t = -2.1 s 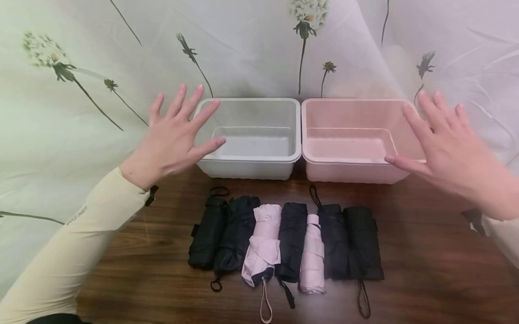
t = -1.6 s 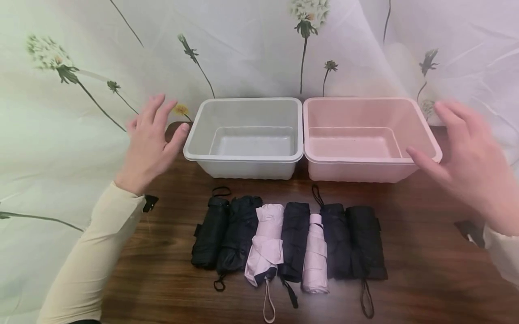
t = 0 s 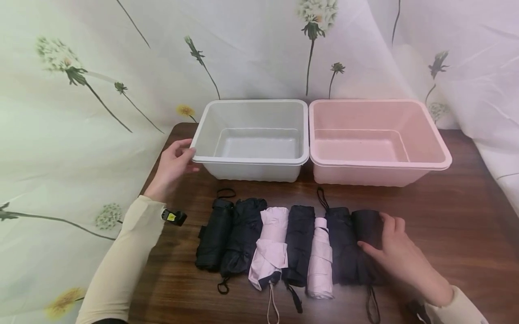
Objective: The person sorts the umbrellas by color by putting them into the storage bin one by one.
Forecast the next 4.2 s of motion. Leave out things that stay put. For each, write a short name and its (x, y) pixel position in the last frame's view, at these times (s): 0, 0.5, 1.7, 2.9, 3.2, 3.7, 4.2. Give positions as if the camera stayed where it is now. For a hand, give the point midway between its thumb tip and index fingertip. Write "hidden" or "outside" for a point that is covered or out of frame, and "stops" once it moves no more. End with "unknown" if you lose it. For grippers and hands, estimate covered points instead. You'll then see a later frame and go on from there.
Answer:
black folded umbrella: (371, 247) (370, 245) (375, 241) (386, 220) (392, 209) (393, 192) (382, 175)
right hand: (360, 227) (360, 225) (365, 224) (373, 202) (377, 197) (380, 180) (372, 162)

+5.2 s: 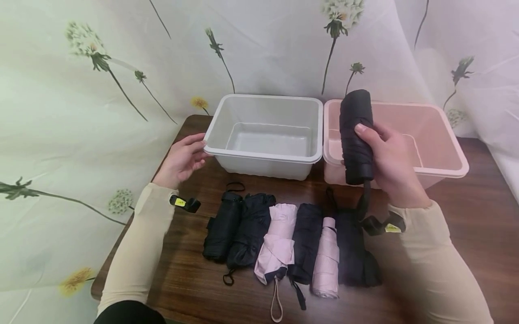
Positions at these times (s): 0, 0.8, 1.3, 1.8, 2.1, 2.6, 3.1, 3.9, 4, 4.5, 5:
black folded umbrella: (358, 137) (330, 126) (317, 123) (313, 122) (311, 122) (299, 134) (283, 149) stops
right hand: (345, 124) (314, 116) (302, 115) (302, 113) (302, 112) (304, 110) (316, 116) (378, 120) (386, 124) (401, 153) (358, 202)

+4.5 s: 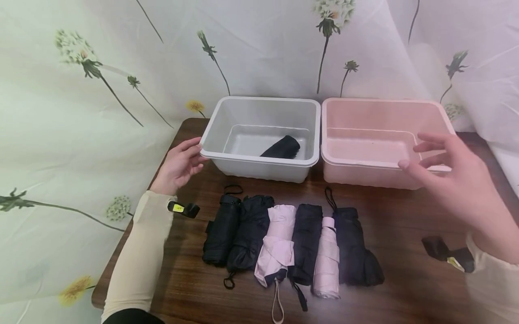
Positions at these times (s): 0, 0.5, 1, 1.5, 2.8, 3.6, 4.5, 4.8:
loosely folded black umbrella: (355, 248) (355, 248) (355, 248) (353, 246) (354, 243) (357, 238) (375, 210) (380, 200)
right hand: (398, 150) (357, 201) (341, 223) (336, 231) (343, 230) (347, 226) (363, 198) (369, 189)

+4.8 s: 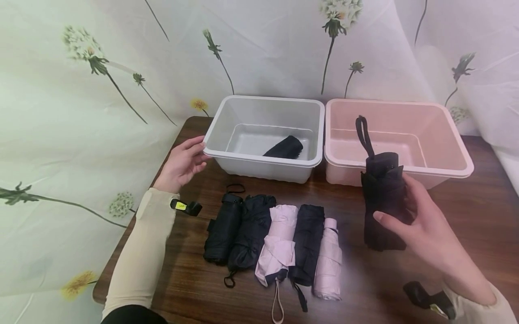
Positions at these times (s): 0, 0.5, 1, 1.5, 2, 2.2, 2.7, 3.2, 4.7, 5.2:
loosely folded black umbrella: (384, 202) (386, 183) (383, 155) (365, 131) (331, 119) (318, 119) (297, 120) (288, 123) (259, 141) (259, 141)
right hand: (373, 191) (372, 176) (369, 147) (350, 124) (321, 112) (309, 110) (289, 112) (279, 114) (286, 124) (317, 121)

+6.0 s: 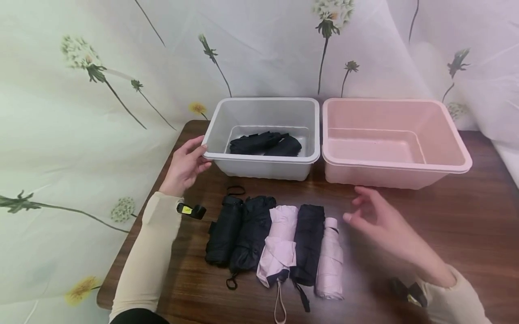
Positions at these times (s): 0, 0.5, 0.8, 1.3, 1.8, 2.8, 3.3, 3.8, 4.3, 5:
pink folded umbrella: (330, 259) (330, 259) (331, 258) (332, 259) (336, 259) (341, 252) (349, 234) (360, 217) (383, 193) (392, 159)
right hand: (339, 200) (326, 239) (319, 243) (319, 246) (325, 246) (331, 239) (341, 221) (354, 204) (374, 181) (389, 151)

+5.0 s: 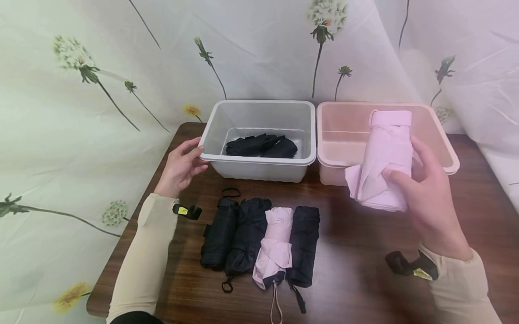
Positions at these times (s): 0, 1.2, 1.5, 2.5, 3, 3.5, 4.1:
pink folded umbrella: (385, 161) (365, 133) (357, 132) (351, 130) (337, 151) stops
right hand: (382, 154) (356, 129) (353, 127) (348, 122) (354, 123) (351, 130) (330, 162)

